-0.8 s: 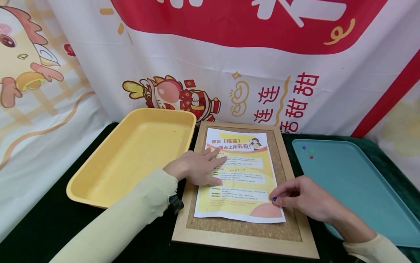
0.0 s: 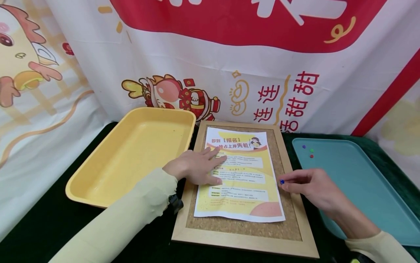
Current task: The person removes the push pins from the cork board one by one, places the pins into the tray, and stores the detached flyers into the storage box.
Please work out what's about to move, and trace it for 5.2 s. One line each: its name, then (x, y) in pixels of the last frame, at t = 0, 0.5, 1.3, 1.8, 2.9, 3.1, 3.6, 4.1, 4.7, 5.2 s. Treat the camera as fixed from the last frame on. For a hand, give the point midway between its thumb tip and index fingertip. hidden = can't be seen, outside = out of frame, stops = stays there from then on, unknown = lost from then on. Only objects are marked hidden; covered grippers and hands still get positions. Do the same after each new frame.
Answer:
blue push pin: (282, 182) (288, 175) (297, 170) (305, 166) (323, 165) (321, 167) stops
right hand: (275, 181) (280, 175) (288, 168) (298, 164) (319, 162) (319, 164) (317, 167) (316, 163) stops

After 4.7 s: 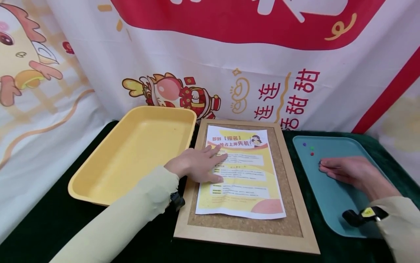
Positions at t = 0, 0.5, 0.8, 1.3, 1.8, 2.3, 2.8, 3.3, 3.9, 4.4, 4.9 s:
yellow and white printed flyer: (239, 169) (239, 169) (239, 169) (239, 169) (239, 169) (239, 169) (238, 169) (238, 169) (240, 168) (242, 166) (242, 162)
left hand: (224, 167) (224, 167) (223, 167) (223, 167) (223, 166) (224, 166) (223, 167) (223, 167) (222, 163) (217, 148) (212, 155)
right hand: (318, 158) (319, 158) (319, 157) (317, 157) (280, 141) (268, 142) (265, 142) (265, 143) (267, 142) stops

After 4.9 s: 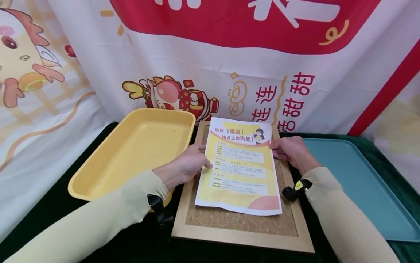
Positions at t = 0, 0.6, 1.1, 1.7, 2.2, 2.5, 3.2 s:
yellow and white printed flyer: (239, 162) (239, 156) (233, 146) (206, 138) (179, 136) (166, 138) (149, 145)
left hand: (210, 156) (205, 152) (197, 144) (168, 139) (142, 138) (128, 138) (114, 143)
right hand: (266, 143) (266, 140) (262, 130) (239, 122) (215, 121) (203, 124) (186, 124)

